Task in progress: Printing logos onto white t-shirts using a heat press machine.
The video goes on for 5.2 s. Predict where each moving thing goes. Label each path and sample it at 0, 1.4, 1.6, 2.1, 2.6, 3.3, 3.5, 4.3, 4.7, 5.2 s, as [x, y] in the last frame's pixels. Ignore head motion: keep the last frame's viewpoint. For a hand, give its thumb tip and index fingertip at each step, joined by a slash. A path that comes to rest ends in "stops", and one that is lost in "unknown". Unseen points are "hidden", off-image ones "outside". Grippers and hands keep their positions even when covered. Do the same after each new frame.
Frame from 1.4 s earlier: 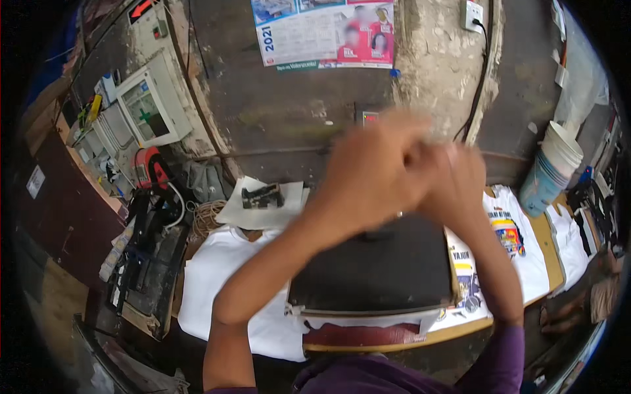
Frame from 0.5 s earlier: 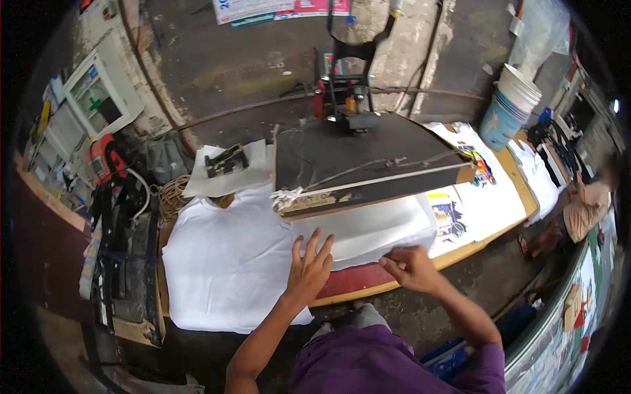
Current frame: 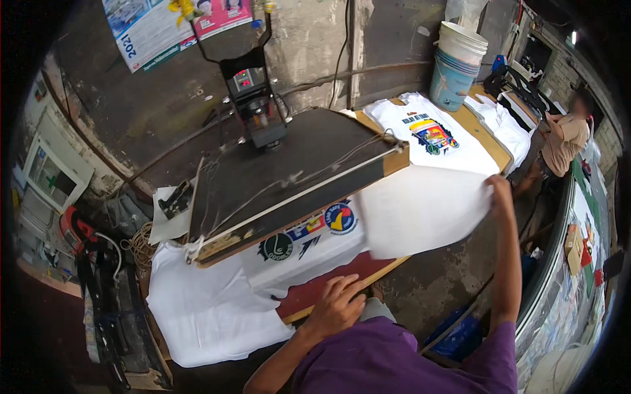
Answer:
white transfer paper sheet: [424, 209] [348, 136] stops
white t-shirt with colourful logo: [306, 244] [306, 244] [306, 244] [311, 238] [370, 221] [537, 157] [536, 145] [482, 115] [456, 132] [462, 132]
left hand: [362, 304]/[364, 296] [402, 279]/[398, 274] [353, 294]/[350, 291] [241, 297]/[250, 285] [252, 303]/[238, 284] [444, 178]/[421, 167] [451, 165]/[431, 154] [437, 132]/[422, 117] [419, 176]/[409, 166] [423, 185]/[417, 178]
right hand: [490, 181]/[487, 186] [347, 163]/[350, 166] [347, 179]/[346, 184] [383, 218]/[373, 221] [426, 184]/[421, 183] [553, 141]/[553, 135] [552, 135]/[551, 129] [499, 107]/[494, 97] [473, 145]/[469, 136] [480, 155]/[476, 149]

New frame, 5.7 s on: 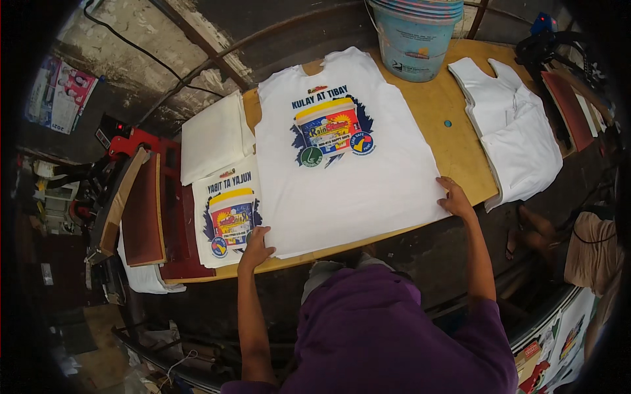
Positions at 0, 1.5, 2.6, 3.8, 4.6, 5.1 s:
white t-shirt with colourful logo: [340, 158] [215, 238] stops
plain white t-shirt: [146, 278] [146, 278] [146, 278] [146, 278] [134, 255] [144, 259]
left hand: [272, 251]/[268, 230] [232, 337]/[228, 330] [152, 264]/[154, 260] [133, 251]/[135, 249] [126, 255]/[130, 260] [129, 263]/[132, 262]
right hand: [439, 202]/[436, 178] [159, 365]/[163, 364] [120, 310]/[120, 303] [137, 260]/[133, 247] [131, 261]/[136, 262] [142, 266]/[142, 264]

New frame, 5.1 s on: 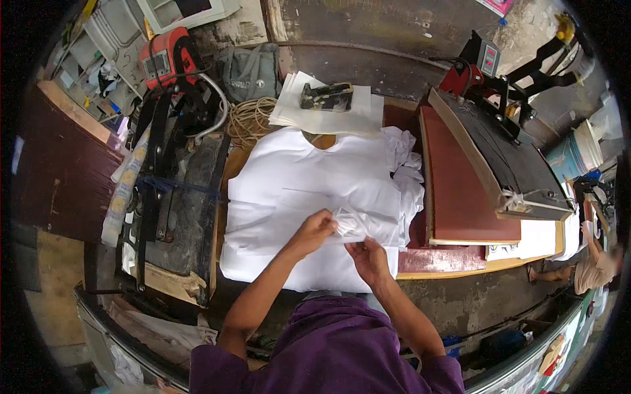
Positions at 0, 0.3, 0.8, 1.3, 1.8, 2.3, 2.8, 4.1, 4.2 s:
plain white t-shirt: [345, 227] [356, 262] [394, 318] [426, 329] [473, 325] [468, 312] [464, 321] [406, 285] [406, 285]
plain white t-shirt: hidden [325, 243] [377, 311] [314, 261] [327, 259] stops
red-brown rubber press pad: [461, 182] [461, 182] [461, 182] [461, 182] [461, 182] [461, 182] [461, 182] [468, 206] [471, 207]
left hand: [334, 224]/[335, 224] [302, 209]/[311, 208] [363, 276]/[369, 271] [248, 190]/[251, 188] [411, 274]/[415, 269] [486, 325]/[482, 319] [482, 327]/[478, 324] [421, 222]/[406, 217] [424, 219]/[407, 217]
right hand: [365, 238]/[356, 235] [401, 281]/[393, 273] [438, 323]/[433, 319] [494, 355]/[489, 356] [491, 319]/[501, 309] [499, 313]/[502, 300] [493, 326]/[494, 321] [509, 224]/[502, 225] [512, 222]/[505, 226]

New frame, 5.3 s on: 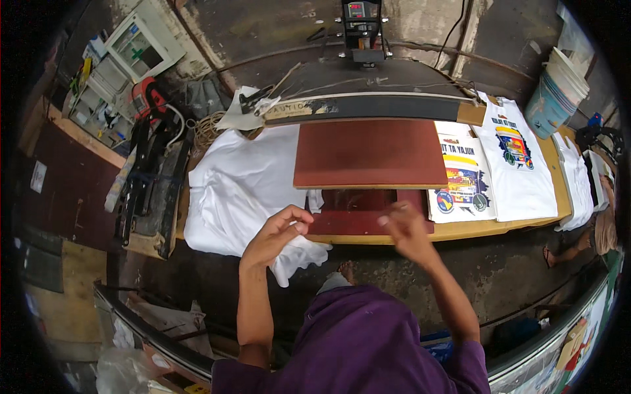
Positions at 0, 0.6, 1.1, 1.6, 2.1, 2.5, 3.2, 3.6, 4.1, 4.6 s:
plain white t-shirt: [296, 254] [330, 284] [379, 274] [386, 252] [369, 199] [369, 203] [382, 261] [374, 243] [365, 183] [357, 186]
left hand: [305, 226]/[308, 222] [325, 281]/[326, 276] [327, 289]/[322, 279] [299, 253]/[296, 245] [279, 169]/[278, 168] [273, 209]/[271, 197] [268, 263]/[250, 222] [269, 245]/[253, 208] [286, 115]/[281, 106] [261, 170]/[261, 161]
right hand: [383, 225]/[382, 218] [357, 276]/[354, 270] [451, 262]/[454, 248] [486, 234]/[484, 222] [462, 161]/[458, 160] [468, 186]/[459, 185] [495, 242]/[502, 208] [481, 235]/[484, 195] [454, 115]/[454, 105] [464, 131]/[464, 125]

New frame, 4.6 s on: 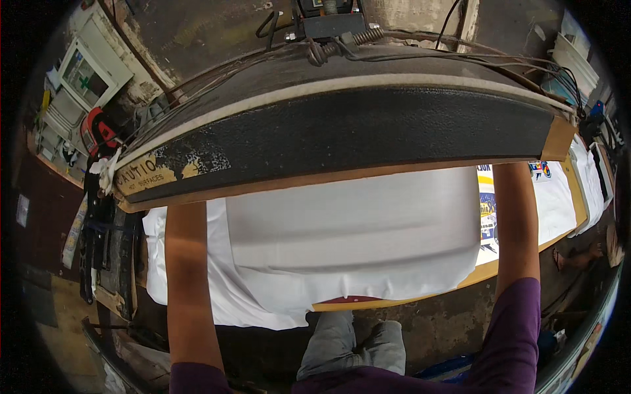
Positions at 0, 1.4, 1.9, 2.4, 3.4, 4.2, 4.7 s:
plain white t-shirt: [353, 231] [362, 231] [364, 233] [398, 222] [364, 260] stops
transfer paper sheet with mirrored logo: [487, 212] [487, 212] [487, 212] [487, 212] [499, 231] [491, 374] outside
left hand: [224, 213]/[226, 200] [267, 185]/[286, 182] [258, 202]/[261, 170] [249, 203]/[248, 177] [338, 301]/[342, 294] [418, 353]/[413, 310] [263, 321]/[274, 286]
right hand: [494, 146]/[491, 137] [469, 198]/[458, 198] [454, 169]/[443, 160] [481, 193]/[477, 164] [475, 281]/[477, 268] [536, 374]/[552, 360] [581, 296]/[575, 276]

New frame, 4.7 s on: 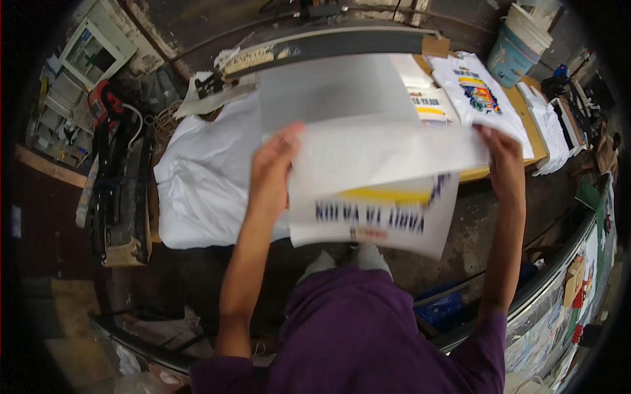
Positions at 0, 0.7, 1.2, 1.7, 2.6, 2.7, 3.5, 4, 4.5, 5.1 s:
black heat press upper platen with lever handle: [330, 41] [330, 41] [330, 41] [330, 41] [330, 41] [330, 41] [330, 41] [330, 41] [330, 41] [334, 59]
transfer paper sheet with mirrored logo: [380, 177] [346, 99] [347, 97] [343, 98] [351, 99] [348, 97] [340, 100] stops
left hand: [294, 149]/[297, 134] [278, 110]/[274, 96] [315, 128]/[312, 107] [328, 156]/[319, 128] [329, 69]/[321, 58] [327, 61]/[319, 49] [266, 160]/[270, 139] [269, 162]/[284, 138] [259, 166]/[265, 140] [222, 224]/[210, 206]
right hand: [492, 133]/[485, 127] [415, 96]/[411, 88] [383, 122]/[385, 103] [373, 146]/[379, 121] [375, 149]/[377, 125] [376, 150]/[377, 126] [413, 142]/[415, 129] [402, 144]/[403, 123] [424, 116]/[430, 92] unknown

